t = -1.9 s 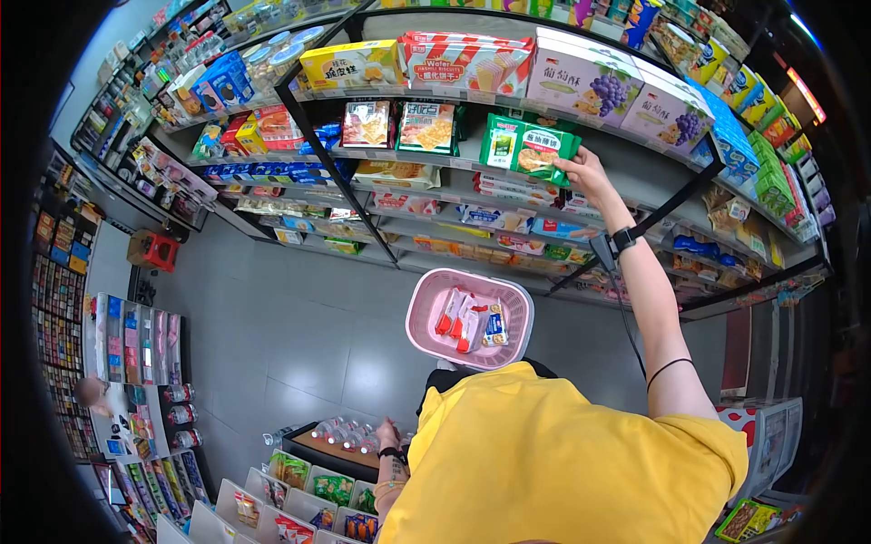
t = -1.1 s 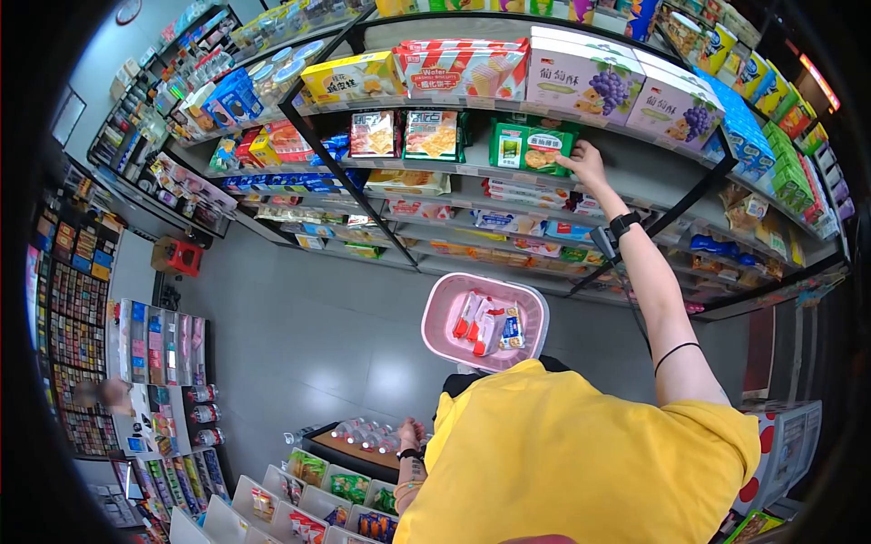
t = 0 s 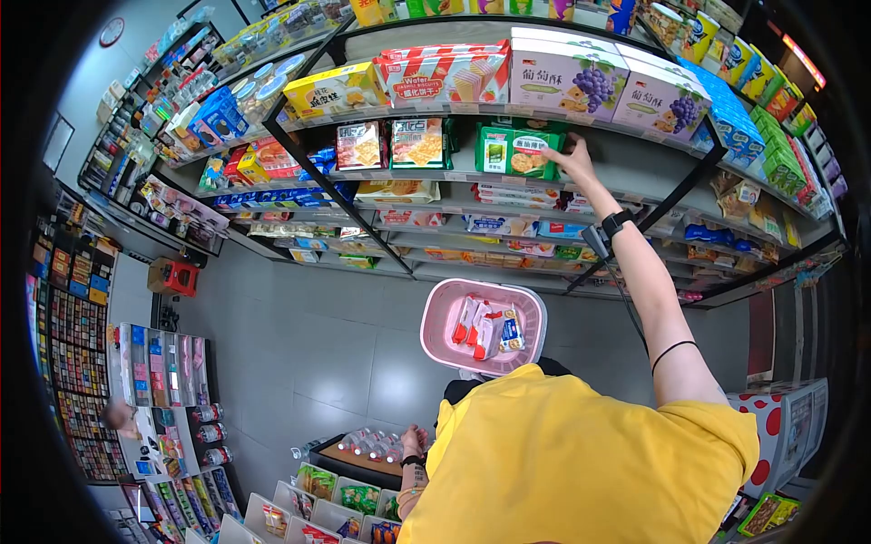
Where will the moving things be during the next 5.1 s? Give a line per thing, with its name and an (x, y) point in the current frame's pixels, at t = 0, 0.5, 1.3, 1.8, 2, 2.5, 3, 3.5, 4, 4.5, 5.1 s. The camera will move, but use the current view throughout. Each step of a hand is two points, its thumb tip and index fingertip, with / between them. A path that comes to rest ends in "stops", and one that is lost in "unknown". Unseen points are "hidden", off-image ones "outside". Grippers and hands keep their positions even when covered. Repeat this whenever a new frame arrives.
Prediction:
left hand: (414, 424)/(417, 425) (411, 430)/(415, 431) (418, 440)/(424, 442) (425, 446)/(432, 448) (422, 441)/(430, 445) (422, 431)/(426, 433) (420, 388)/(420, 391) (424, 396)/(422, 399) (444, 442)/(430, 441) (444, 441)/(424, 438) (410, 426)/(402, 427)
right hand: (546, 149)/(570, 136) (552, 122)/(553, 109) (544, 126)/(543, 115) (543, 125)/(540, 117) (547, 124)/(544, 117) (571, 208)/(550, 208) (626, 465)/(541, 481) (483, 415)/(457, 382) (585, 406)/(589, 412) (596, 422)/(592, 428) (541, 543)/outside

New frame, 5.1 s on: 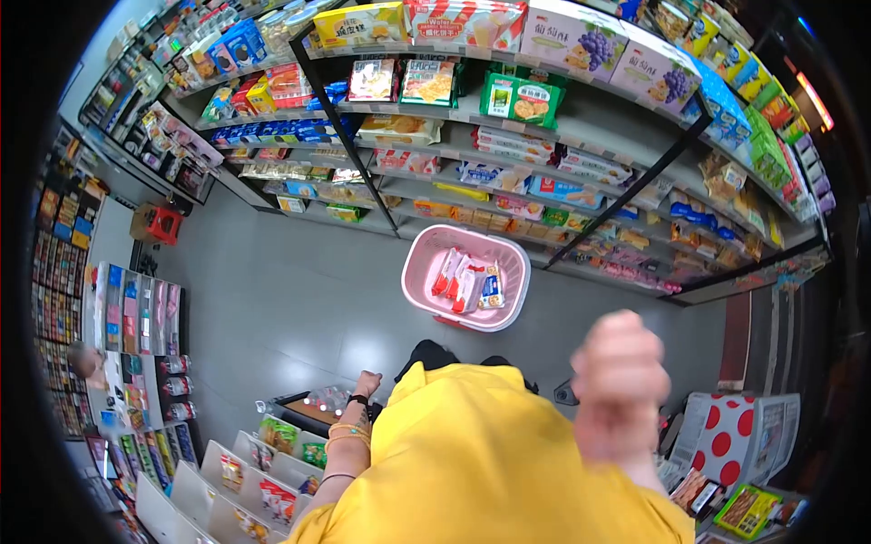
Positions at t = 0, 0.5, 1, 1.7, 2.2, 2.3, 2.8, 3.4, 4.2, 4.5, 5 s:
left hand: (382, 374)/(374, 376) (367, 353)/(363, 357) (371, 348)/(368, 352) (380, 355)/(378, 359) (382, 358)/(378, 350) (385, 361)/(380, 347) (375, 369)/(369, 379) (373, 373)/(371, 372) (384, 367)/(380, 366) (390, 358)/(388, 359) (392, 353)/(391, 355)
right hand: (568, 405)/(565, 413) (393, 425)/(355, 489) (525, 293)/(545, 316) (457, 262)/(485, 264) (542, 397)/(542, 401) (540, 399)/(540, 401) (538, 367)/(537, 367) (539, 381)/(538, 381) (543, 380)/(542, 380) (547, 382)/(546, 384) (538, 389)/(537, 390)

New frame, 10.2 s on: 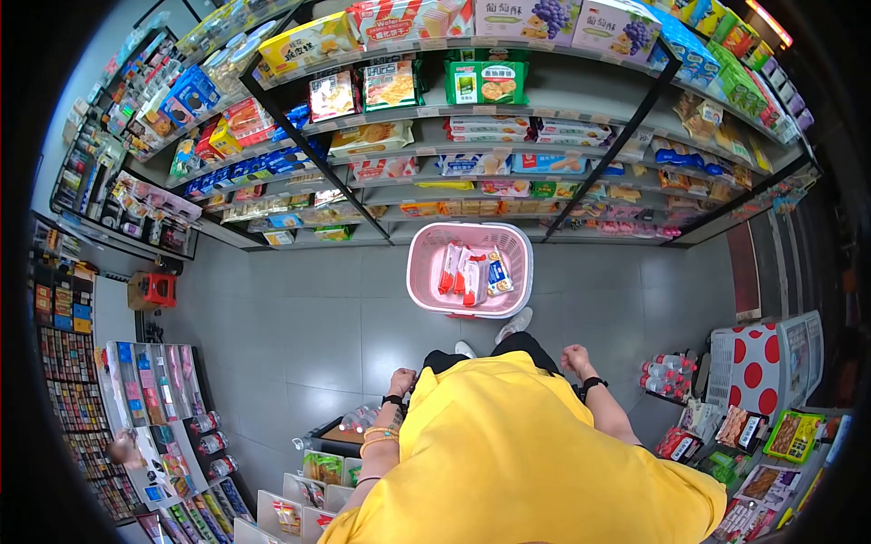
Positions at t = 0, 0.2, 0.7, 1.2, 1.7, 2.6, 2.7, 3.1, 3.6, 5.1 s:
red and white strawberry pastry pack: (472, 282) (472, 282) (472, 282) (472, 282) (472, 282) (472, 282) (472, 282) (474, 290) (484, 269) (471, 386)
red and white strawberry pastry pack: (461, 272) (461, 272) (461, 272) (461, 272) (461, 272) (461, 272) (461, 272) (461, 272) (461, 272) (443, 267)
left hand: (414, 373)/(415, 375) (415, 372)/(415, 374) (416, 369)/(412, 377) (417, 373)/(413, 381) (416, 373)/(410, 373) (409, 409)/(409, 406) (409, 412)/(408, 410) (429, 424)/(427, 422) (424, 367)/(425, 367) (461, 393)/(454, 390)
right hand: (565, 350)/(564, 351) (565, 348)/(564, 349) (565, 350)/(564, 351) (565, 351)/(564, 352) (568, 349)/(567, 350) (498, 295)/(497, 286) (482, 285)/(481, 268) (464, 272)/(471, 259) (498, 270)/(503, 259) (441, 257)/(453, 251)

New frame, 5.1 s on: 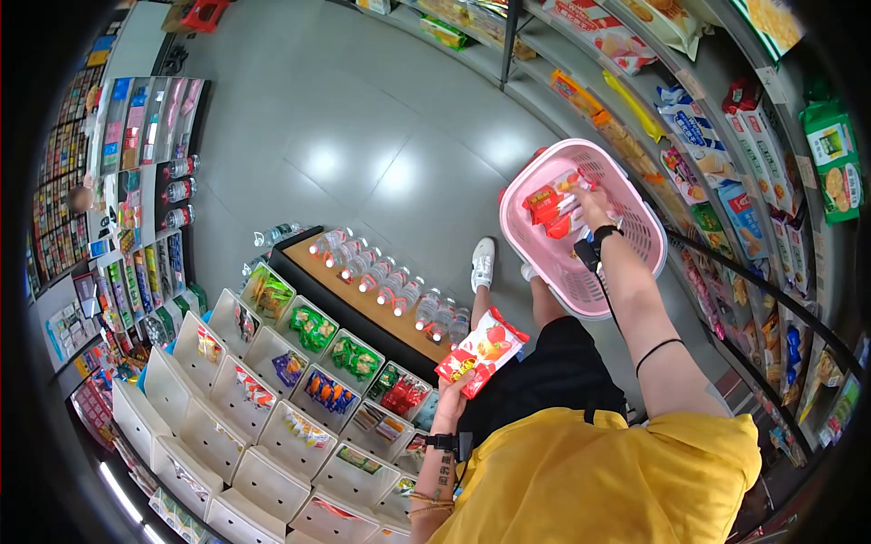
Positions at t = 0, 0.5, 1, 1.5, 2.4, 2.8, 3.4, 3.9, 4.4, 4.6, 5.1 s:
red and white strawberry pastry pack: (482, 352) (470, 332) (472, 315) (566, 369) (631, 422) (628, 434) (622, 417) (620, 405) (612, 407) (611, 410) (616, 417)
red and white strawberry pastry pack: (558, 194) (580, 216) (623, 302) (583, 390) (648, 440) (643, 451) (637, 430) (627, 425) (618, 424) (618, 425) (624, 432)
red and white strawberry pastry pack: (566, 220) (574, 245) (604, 320) (575, 411) (647, 452) (645, 459) (641, 438) (634, 427) (625, 427) (623, 430) (629, 437)
left hand: (471, 372)/(465, 357) (459, 360)/(453, 341) (456, 355)/(443, 320) (532, 366)/(545, 330) (624, 415)/(629, 397) (627, 437)/(632, 416) (635, 430)/(637, 406) (617, 405)/(619, 387) (597, 403)/(603, 388) (596, 406)/(600, 390) (607, 423)/(611, 396)
right hand: (570, 189)/(584, 188) (600, 228)/(610, 219) (654, 332)/(657, 296) (618, 454)/(640, 435) (665, 490)/(673, 479) (677, 492)/(674, 469) (667, 460)/(660, 441) (663, 455)/(658, 440) (658, 460)/(653, 446) stops

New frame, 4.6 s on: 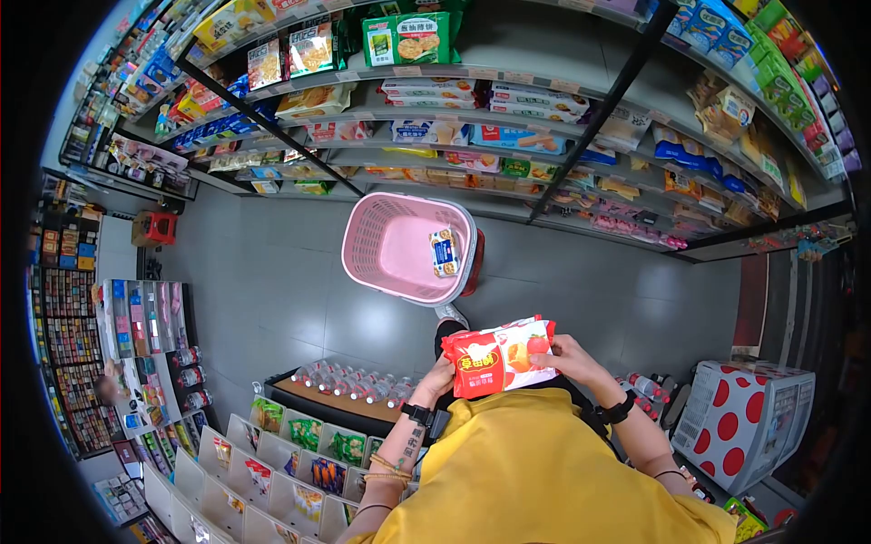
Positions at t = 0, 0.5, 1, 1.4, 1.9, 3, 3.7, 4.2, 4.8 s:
red and white strawberry pastry pack: (497, 355) (499, 357) (491, 357) (452, 337) (395, 304) (377, 288) (371, 295) (368, 294) (354, 300)
red and white strawberry pastry pack: (501, 360) (505, 365) (491, 367) (446, 333) (496, 125) (543, 29) (547, 29) (537, 25) (506, 32)
red and white strawberry pastry pack: (498, 358) (500, 358) (493, 358) (455, 335) (398, 301) (381, 284) (374, 292) (372, 291) (351, 295)
left hand: (465, 354)/(472, 343) (464, 356)/(470, 337) (445, 362)/(451, 336) (399, 344)/(419, 327) (352, 303)/(379, 289) (334, 304)/(360, 284) (331, 316)/(355, 298) (331, 314)/(354, 294) (322, 317)/(328, 296)
right hand: (533, 358)/(529, 352) (536, 361)/(530, 355) (527, 357)/(520, 351) (500, 329)/(493, 315) (546, 142)/(566, 110) (556, 47)/(594, 30) (545, 45)/(550, 21) (546, 51)/(554, 16) (408, 158)/(404, 135)

